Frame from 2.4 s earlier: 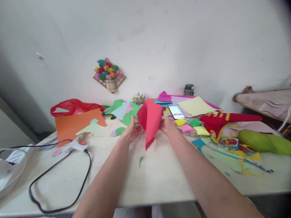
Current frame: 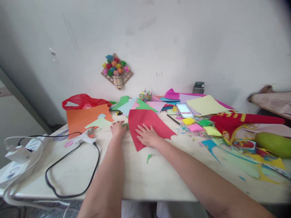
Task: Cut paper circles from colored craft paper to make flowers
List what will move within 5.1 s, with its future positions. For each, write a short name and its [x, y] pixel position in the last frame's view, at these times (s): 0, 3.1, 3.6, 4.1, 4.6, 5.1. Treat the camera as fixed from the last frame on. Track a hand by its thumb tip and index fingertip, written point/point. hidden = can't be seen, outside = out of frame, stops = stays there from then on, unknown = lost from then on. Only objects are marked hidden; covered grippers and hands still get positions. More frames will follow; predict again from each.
red paper sheet: [148, 126] hidden [140, 117] [151, 120] stops
black-handled scissors: hidden [150, 114] [159, 115] [169, 118] stops
right hand: [137, 136]/[135, 129] [146, 118]/[146, 119] [159, 117]/[157, 119] [172, 113]/[169, 112] [144, 129]/[144, 123] [140, 136]/[138, 128]

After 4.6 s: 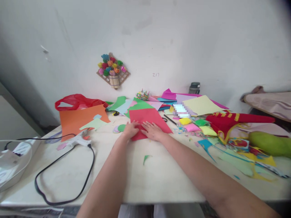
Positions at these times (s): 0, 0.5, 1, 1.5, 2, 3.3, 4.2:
green paper circle: [122, 128] [123, 128] [121, 127] [132, 122] [137, 131] [137, 135] [138, 135]
left hand: [138, 129]/[140, 123] [124, 127]/[116, 128] [120, 125]/[117, 126] [132, 119]/[130, 121] [137, 129]/[135, 132] [136, 134]/[132, 133] [135, 128]/[130, 127]
right hand: [141, 130]/[141, 124] [137, 137]/[135, 129] unknown

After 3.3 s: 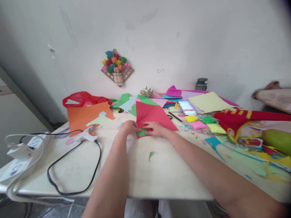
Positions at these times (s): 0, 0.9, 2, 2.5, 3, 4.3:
left hand: [140, 131]/[137, 130] [139, 125]/[134, 124] [131, 121]/[128, 117] [137, 125]/[132, 118] [140, 126]/[135, 118] [138, 128]/[139, 126]
right hand: [144, 134]/[141, 128] [143, 135]/[141, 128] [138, 130]/[139, 124] [138, 130]/[139, 124] [141, 127]/[140, 122] [160, 114]/[160, 113]

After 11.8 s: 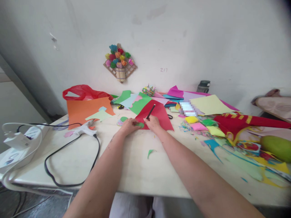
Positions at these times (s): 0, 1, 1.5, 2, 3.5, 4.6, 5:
black pencil: [151, 112] [149, 112] [148, 112] [146, 112] [142, 112] stops
left hand: [141, 127]/[139, 124] [141, 127]/[139, 124] [141, 127]/[139, 124] [140, 127]/[139, 123] [137, 127]/[129, 118] stops
right hand: [144, 119]/[145, 119] [145, 120]/[145, 121] [143, 121]/[144, 122] [141, 122]/[142, 123] [136, 119]/[137, 120] stops

